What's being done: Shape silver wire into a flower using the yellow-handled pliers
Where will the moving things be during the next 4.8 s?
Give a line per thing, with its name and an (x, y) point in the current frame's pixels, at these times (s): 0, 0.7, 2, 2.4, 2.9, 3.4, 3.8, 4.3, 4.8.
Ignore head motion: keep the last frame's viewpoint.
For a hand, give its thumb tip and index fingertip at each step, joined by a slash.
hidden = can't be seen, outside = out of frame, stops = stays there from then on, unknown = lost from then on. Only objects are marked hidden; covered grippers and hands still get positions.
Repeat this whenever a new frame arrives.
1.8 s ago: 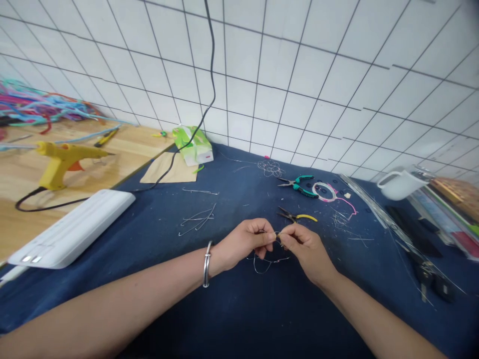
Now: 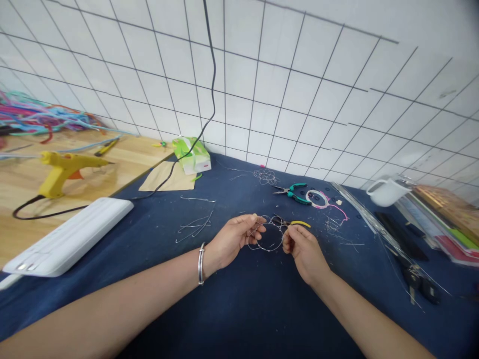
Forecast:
silver wire flower: (269, 234) (259, 237) (269, 234) (267, 248) (281, 233) (276, 237) (274, 236) (275, 234) (277, 230)
left hand: (256, 217)/(265, 222) (247, 208)/(258, 218) (259, 224)/(260, 221) (263, 227)/(267, 225) (268, 232)/(276, 233) (263, 227)/(272, 234) (259, 223)/(267, 227) (263, 229)/(266, 229) (267, 238)/(268, 227)
right hand: (292, 228)/(288, 236) (276, 243)/(275, 251) (292, 229)/(287, 237) (282, 240)/(279, 243) (295, 230)/(290, 235) (293, 234)/(288, 234) (292, 234)/(286, 232) (293, 233)/(288, 230) (295, 229)/(290, 228)

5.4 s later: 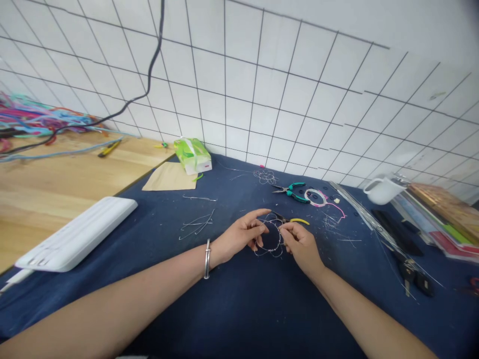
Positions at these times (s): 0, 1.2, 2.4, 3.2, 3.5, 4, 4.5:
silver wire flower: (270, 237) (267, 233) (278, 229) (276, 228) (276, 227) (272, 230) (268, 249)
left hand: (266, 228)/(270, 211) (262, 221)/(263, 205) (268, 232)/(271, 224) (265, 232)/(268, 223) (264, 227)/(265, 223) (261, 221)/(263, 222) (263, 221)/(266, 219)
right hand: (285, 231)/(281, 232) (277, 239)/(276, 227) (292, 225)/(289, 231) (290, 227)/(287, 231) (289, 227)/(287, 233) (287, 231)/(291, 215) (277, 234)/(271, 235)

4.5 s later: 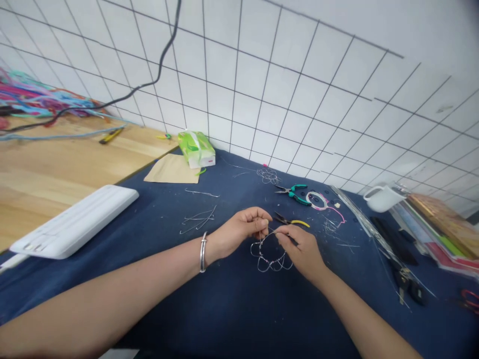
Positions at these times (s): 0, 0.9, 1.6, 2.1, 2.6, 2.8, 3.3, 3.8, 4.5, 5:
silver wire flower: (272, 250) (267, 241) (270, 243) (269, 242) (269, 241) (269, 242) (270, 239) (270, 239) (271, 239) (266, 228)
left hand: (268, 222)/(271, 220) (265, 221)/(267, 224) (266, 225)/(266, 231) (270, 220)/(271, 225) (272, 225)/(271, 229) (271, 225)/(269, 229) (271, 224)/(269, 228) (271, 223)/(269, 226) (271, 222)/(268, 227) (261, 214)/(260, 218)
right hand: (280, 235)/(274, 236) (275, 231)/(269, 226) (277, 229)/(273, 233) (277, 229)/(275, 238) (279, 226)/(276, 228) (279, 225)/(277, 230) (280, 225)/(279, 229) (279, 226)/(279, 231) (283, 221)/(278, 227) (281, 226)/(279, 232)

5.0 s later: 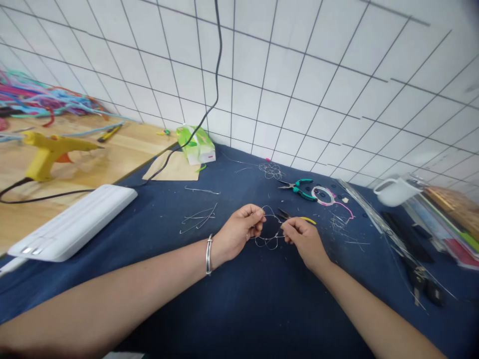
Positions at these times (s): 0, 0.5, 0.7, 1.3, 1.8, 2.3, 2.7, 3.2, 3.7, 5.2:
silver wire flower: (269, 228) (270, 228) (271, 229) (273, 232) (274, 233) (275, 233) (276, 233) (276, 237) (273, 242) (279, 223)
left hand: (264, 213)/(264, 217) (266, 215)/(266, 219) (268, 214)/(268, 221) (270, 215)/(270, 220) (271, 218)/(270, 222) (270, 215)/(270, 219) (271, 216)/(270, 220) (275, 223)/(275, 223) (275, 224)/(274, 228) (269, 222)/(267, 219)
right hand: (286, 226)/(284, 231) (286, 226)/(286, 232) (290, 226)/(287, 232) (293, 228)/(292, 236) (295, 227)/(293, 237) (297, 231)/(294, 237) (297, 231)/(292, 235) (295, 227)/(291, 234) (292, 228)/(290, 234) (300, 223)/(294, 220)

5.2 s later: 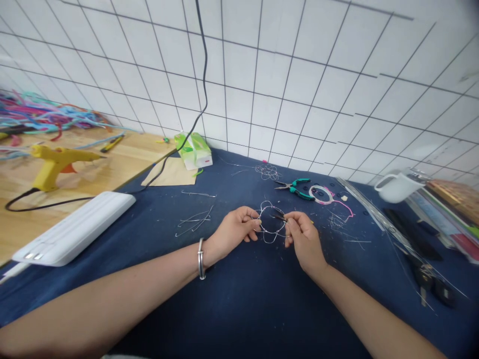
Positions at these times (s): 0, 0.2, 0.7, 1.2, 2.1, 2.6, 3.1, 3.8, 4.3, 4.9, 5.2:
silver wire flower: (272, 221) (272, 223) (268, 225) (274, 244) (264, 241) (264, 240) (259, 240) (257, 229) (258, 228) (263, 223) (263, 223)
left hand: (261, 221)/(260, 218) (261, 220)/(261, 216) (258, 215)/(264, 211) (267, 226)/(275, 226) (263, 221)/(266, 225) (265, 225)/(264, 230) (262, 223)/(261, 229) (258, 214)/(256, 218) (256, 213)/(256, 219) (257, 215)/(258, 221) (258, 215)/(260, 217)
right hand: (292, 220)/(286, 218) (291, 221)/(286, 218) (284, 225)/(278, 222) (284, 221)/(278, 225) (281, 227)/(277, 232) (281, 227)/(275, 225) (279, 235)/(274, 233) (268, 242)/(272, 226) (269, 242)/(271, 232) (276, 234)/(274, 234) (280, 231)/(283, 218)

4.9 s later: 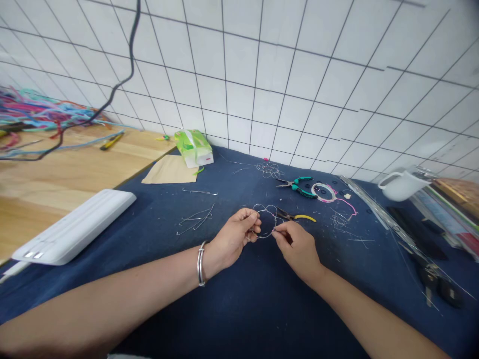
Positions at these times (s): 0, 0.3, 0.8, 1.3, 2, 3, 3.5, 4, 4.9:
silver wire flower: (265, 222) (265, 222) (265, 230) (272, 245) (271, 235) (274, 240) (273, 242) (272, 247) (279, 230)
left hand: (259, 214)/(260, 219) (261, 213)/(262, 216) (261, 217)/(263, 218) (271, 232)/(272, 231) (267, 231)/(265, 225) (269, 228)/(267, 225) (270, 230)/(269, 232) (269, 234)/(270, 236) (268, 230)/(269, 223)
right hand: (279, 233)/(277, 233) (283, 230)/(286, 217) (279, 230)/(275, 238) (280, 230)/(276, 233) (286, 226)/(284, 231) (282, 233)/(283, 234) (280, 231)/(277, 237) (279, 233)/(277, 240) (291, 221)/(287, 221)

